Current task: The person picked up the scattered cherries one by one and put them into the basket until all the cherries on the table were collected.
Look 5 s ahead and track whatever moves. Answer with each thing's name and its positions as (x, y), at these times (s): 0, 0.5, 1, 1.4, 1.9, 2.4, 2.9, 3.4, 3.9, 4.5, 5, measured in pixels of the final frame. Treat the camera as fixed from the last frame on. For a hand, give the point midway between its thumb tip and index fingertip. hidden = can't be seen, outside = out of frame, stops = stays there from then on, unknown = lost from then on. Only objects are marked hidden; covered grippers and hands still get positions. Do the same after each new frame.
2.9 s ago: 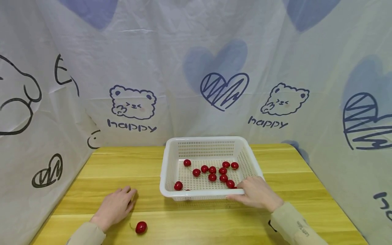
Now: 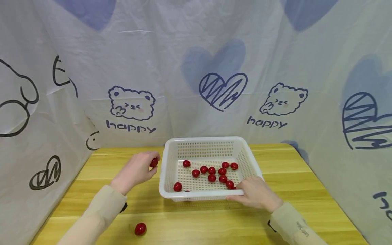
red cherry: (154, 162) (171, 153) (185, 150) (192, 153) (196, 155) (201, 158) (201, 165) (199, 181) stops
left hand: (159, 163) (173, 156) (186, 153) (192, 155) (197, 158) (202, 162) (202, 168) (203, 170) (200, 166) (186, 160) (165, 163)

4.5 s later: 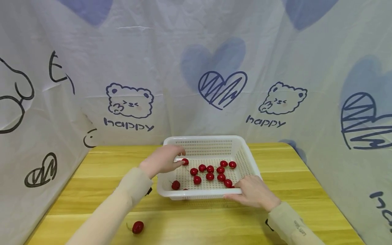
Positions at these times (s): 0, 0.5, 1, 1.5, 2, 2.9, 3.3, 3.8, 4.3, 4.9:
red cherry: (138, 227) (138, 227) (138, 227) (138, 227) (138, 227) (138, 227) (138, 227) (136, 224) (135, 218) (122, 207)
white plastic basket: (208, 167) (208, 167) (208, 167) (209, 167) (209, 168) (208, 167) (208, 167) (208, 168) (208, 167) (191, 168)
left hand: (184, 159) (163, 162) (148, 176) (147, 194) (149, 204) (150, 211) (147, 219) (144, 218) (141, 215) (130, 207)
right hand: (229, 194) (229, 193) (229, 193) (229, 193) (229, 193) (229, 193) (229, 193) (229, 193) (229, 193) (214, 194)

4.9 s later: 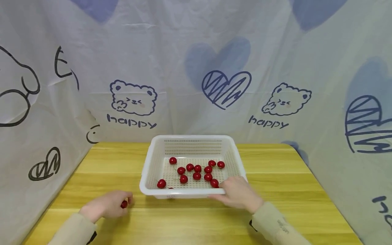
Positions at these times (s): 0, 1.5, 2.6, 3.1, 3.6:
red cherry: (124, 203) (145, 154) (178, 146) (178, 151) (177, 156)
left hand: (131, 203) (150, 157) (181, 148) (182, 153) (181, 157)
right hand: (215, 193) (227, 164) stops

